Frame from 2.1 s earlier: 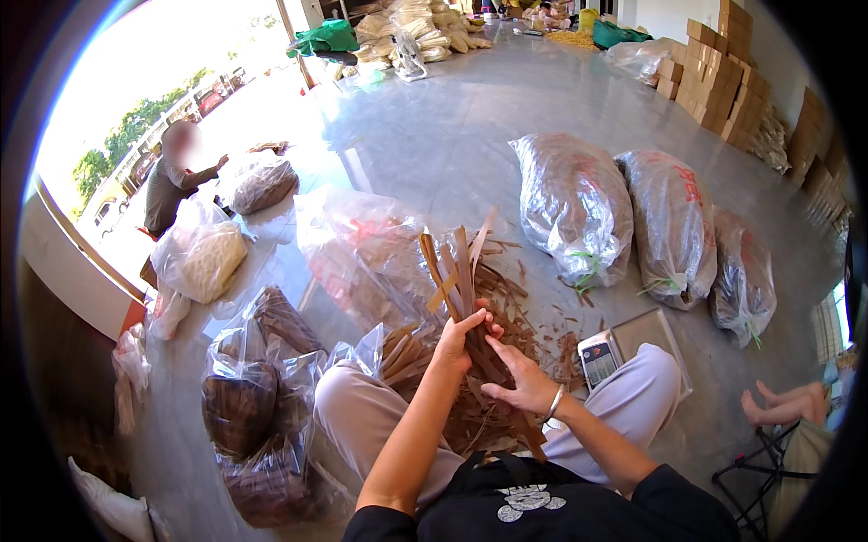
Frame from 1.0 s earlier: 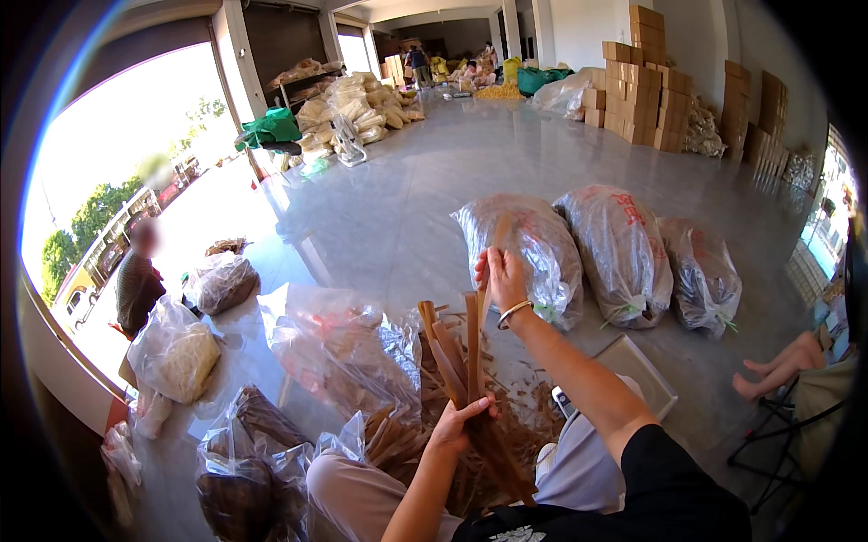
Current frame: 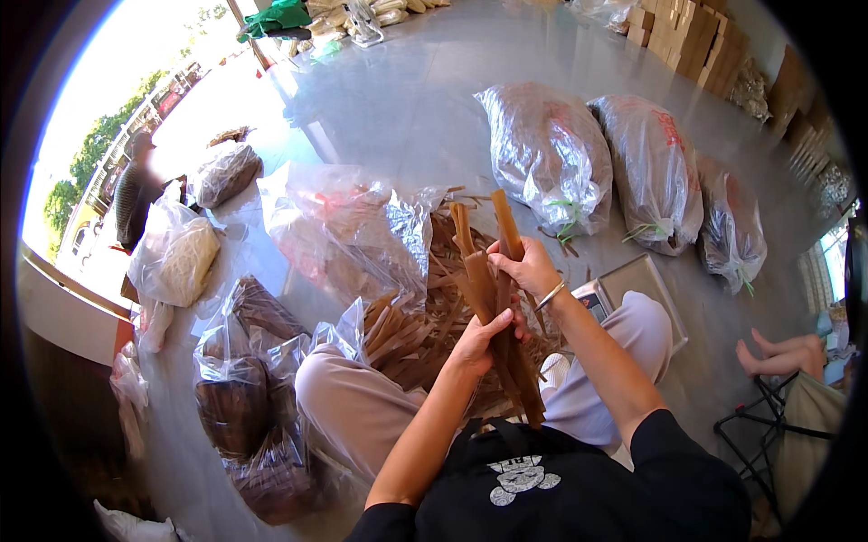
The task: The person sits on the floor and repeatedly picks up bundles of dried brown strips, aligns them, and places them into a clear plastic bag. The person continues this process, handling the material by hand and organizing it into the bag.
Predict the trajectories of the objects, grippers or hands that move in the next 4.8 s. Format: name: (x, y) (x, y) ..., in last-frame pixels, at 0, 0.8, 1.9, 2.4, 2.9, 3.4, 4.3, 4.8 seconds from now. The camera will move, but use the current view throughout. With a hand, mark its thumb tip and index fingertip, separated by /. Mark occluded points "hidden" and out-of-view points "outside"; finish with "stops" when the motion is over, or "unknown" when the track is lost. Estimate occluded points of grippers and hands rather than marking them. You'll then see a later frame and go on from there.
neat bundle of dried brown strips: (500, 322) (495, 320) (459, 325) (490, 339) (500, 336) (502, 347) (522, 302) (559, 260)
left hand: (510, 312)/(516, 299) (508, 315)/(507, 305) (451, 293)/(459, 288) (502, 332)/(505, 324) (502, 353)/(501, 337) (507, 383)/(504, 366) (497, 368)/(497, 363) (478, 361)/(467, 342)
right hand: (490, 258)/(492, 255) (480, 284)/(497, 253) (534, 225)/(530, 226) (482, 314)/(480, 309) (509, 314)/(502, 311) (500, 329)/(496, 322) (521, 268)/(524, 264) (555, 236)/(552, 233)

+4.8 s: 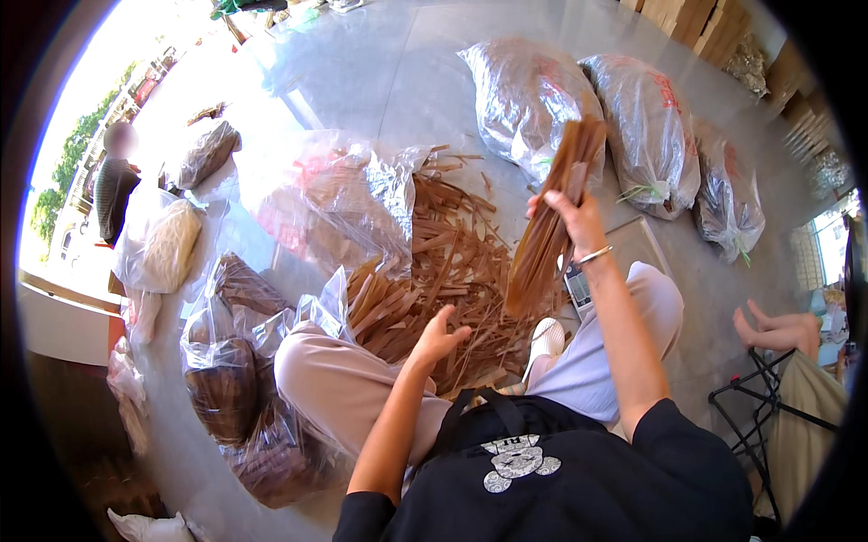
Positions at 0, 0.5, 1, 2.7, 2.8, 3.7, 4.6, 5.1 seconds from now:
neat bundle of dried brown strips: (553, 220) (470, 325) (466, 308) (372, 305) stops
clear plastic bag of brown strips: (339, 305) (339, 305) (337, 317) (324, 315) (324, 314) (335, 309) stops
left hand: (468, 327)/(456, 307) (385, 215)/(396, 210) (367, 283)/(345, 271) (314, 315)/(312, 322) (314, 315)/(312, 322) (318, 313)/(314, 319) (314, 305)/(312, 313) (357, 275)/(359, 248)
right hand: (549, 194)/(546, 191) (446, 321)/(437, 318) (438, 293)/(429, 297) (408, 275)/(413, 250) (409, 271)/(418, 248) (450, 238)/(445, 233) (466, 301)/(466, 294) (476, 282)/(478, 278)

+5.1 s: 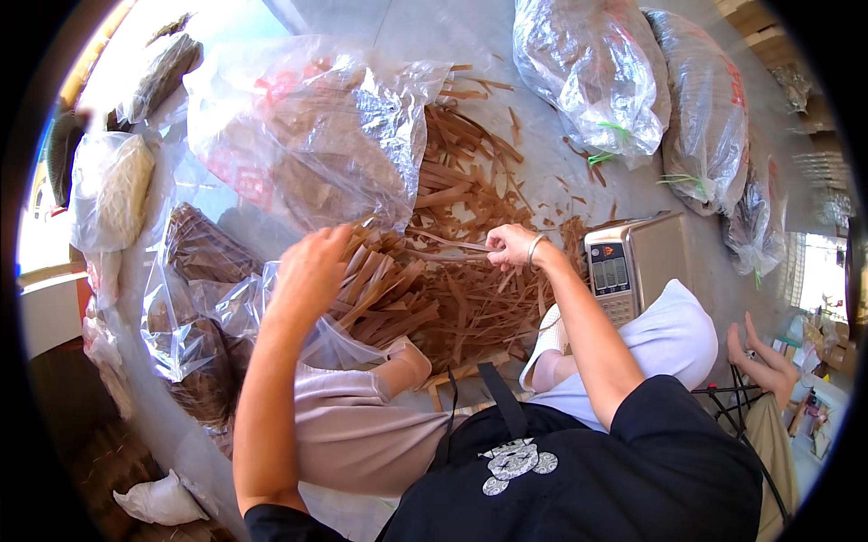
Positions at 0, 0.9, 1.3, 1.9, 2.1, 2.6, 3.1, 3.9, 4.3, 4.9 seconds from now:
clear plastic bag of brown strips: (315, 312) (315, 312) (315, 312) (315, 312) (315, 312) (303, 304) (313, 289) stops
small bunch of dried brown strips: (468, 248) (620, 256) (527, 267) (406, 296) (406, 265) (363, 267) hidden hidden hidden hidden
large loose bundle of dried brown strips: hidden hidden hidden hidden hidden hidden hidden (425, 180) (420, 190) (467, 209)
left hand: (341, 269)/(343, 228) (499, 264)/(506, 262) (524, 286)/(532, 272) (430, 292)/(428, 284) (366, 290)/(314, 262) (301, 307)/(293, 300) (397, 273)/(399, 262) (397, 203)/(391, 211) (391, 192)/(392, 195) (463, 224)/(464, 224)
right hand: (491, 262)/(493, 254) (613, 263)/(607, 235) (532, 267)/(522, 253) (443, 321)/(431, 284) (437, 285)/(431, 265) (324, 328)/(321, 319) (476, 203)/(476, 179) (428, 157)/(447, 117) (413, 184)/(422, 160) (486, 228)/(487, 218)

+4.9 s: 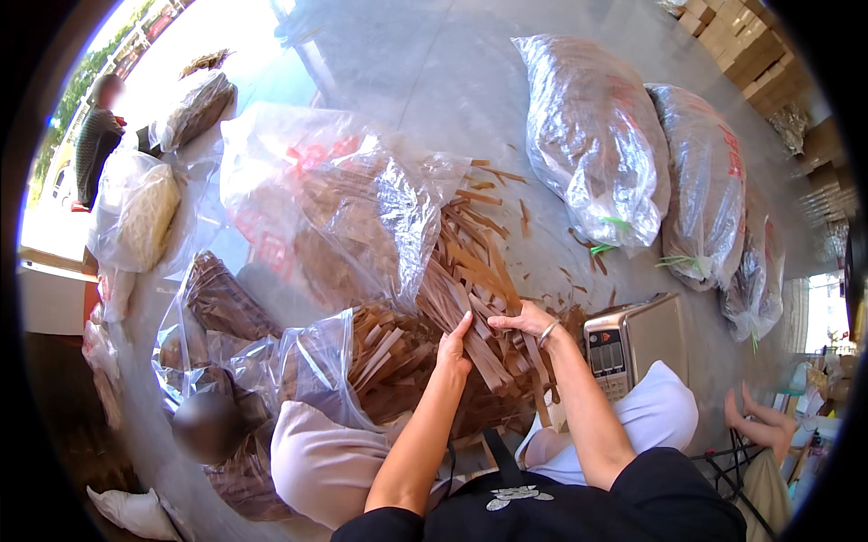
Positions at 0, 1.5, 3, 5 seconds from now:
large loose bundle of dried brown strips: (475, 301) (494, 367) (481, 372) (489, 417)
left hand: (470, 314)/(471, 312) (492, 389)/(493, 368) (497, 407)/(491, 389) (502, 462)/(498, 426)
right hand: (491, 321)/(493, 310) (522, 384)/(526, 360) (567, 331)/(581, 309) (506, 455)/(517, 392)

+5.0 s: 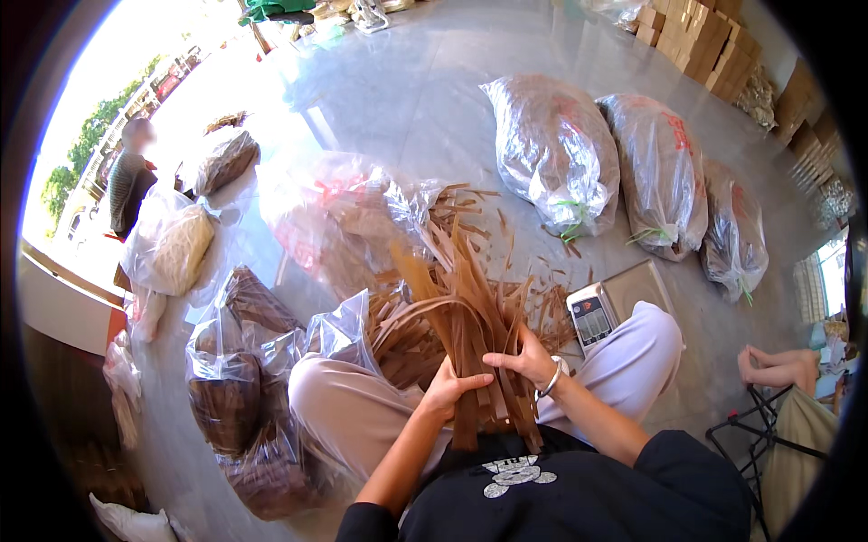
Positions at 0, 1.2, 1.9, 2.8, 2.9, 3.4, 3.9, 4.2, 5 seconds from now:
large loose bundle of dried brown strips: (472, 332) (472, 310) (458, 310) (440, 301) (440, 300) (441, 299) (453, 312) (457, 312) (460, 321)
few long dried brown strips: hidden hidden hidden (495, 334) (496, 335) (539, 264) (526, 276) (528, 264) (536, 229)
left hand: (490, 377)/(484, 349) (479, 322)/(480, 311) (469, 315)/(473, 307) (438, 289)/(447, 285) (437, 288)/(445, 284) (440, 295)/(452, 294) (451, 320)/(472, 322) (456, 321)/(479, 321) (451, 332)/(478, 329)
right hand: (488, 357)/(492, 312) (491, 316)/(492, 284) (477, 346)/(483, 305) (518, 357)/(520, 347) (522, 354)/(521, 345) (555, 317)/(548, 315) (533, 317)/(520, 321) (516, 304)/(514, 300) (526, 270)/(516, 266)

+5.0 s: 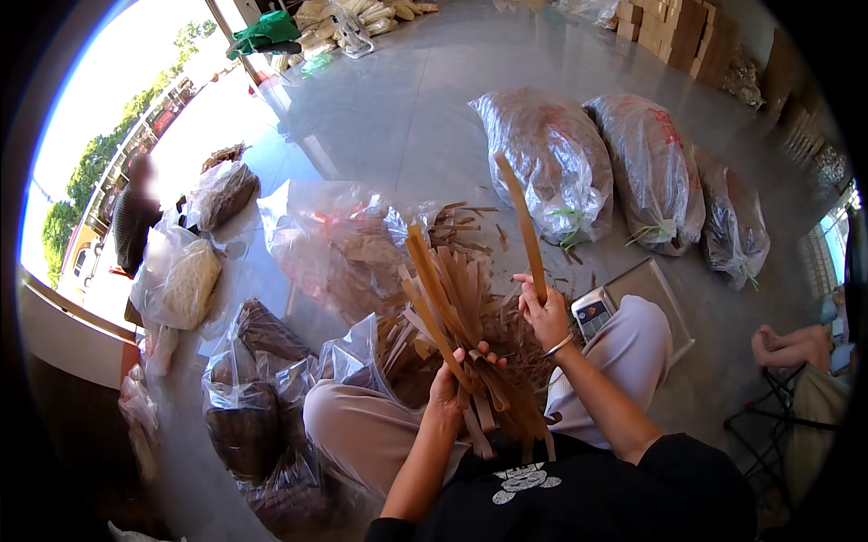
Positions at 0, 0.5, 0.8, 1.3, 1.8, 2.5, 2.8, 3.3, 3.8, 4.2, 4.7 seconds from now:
large loose bundle of dried brown strips: (464, 339) (470, 345) (470, 345) (448, 351) (466, 353) (450, 346) (434, 336) (423, 325) (422, 309) (447, 314) (453, 321)
few long dried brown strips: (530, 244) (528, 261) (527, 249) (510, 323) (508, 366) (512, 353) (520, 346) (538, 333) (622, 299) (530, 284) (522, 291)
left hand: (456, 350)/(482, 345) (459, 350)/(485, 347) (458, 355)/(486, 350) (443, 352)/(468, 350) (462, 354)/(471, 348) (452, 355)/(456, 343) (453, 362)/(456, 342) (443, 347)/(447, 326) (446, 338)/(448, 315) (470, 363)/(474, 333) (480, 362)/(479, 335)
right hand: (524, 285)/(514, 281) (513, 292)/(510, 294) (511, 290)/(509, 292) (518, 372)/(510, 365) (513, 411)/(502, 387) (526, 397)/(519, 382) (540, 390)/(530, 376) (563, 377)/(545, 358) (640, 358)/(620, 333) (525, 314)/(527, 302) (516, 322)/(515, 312)

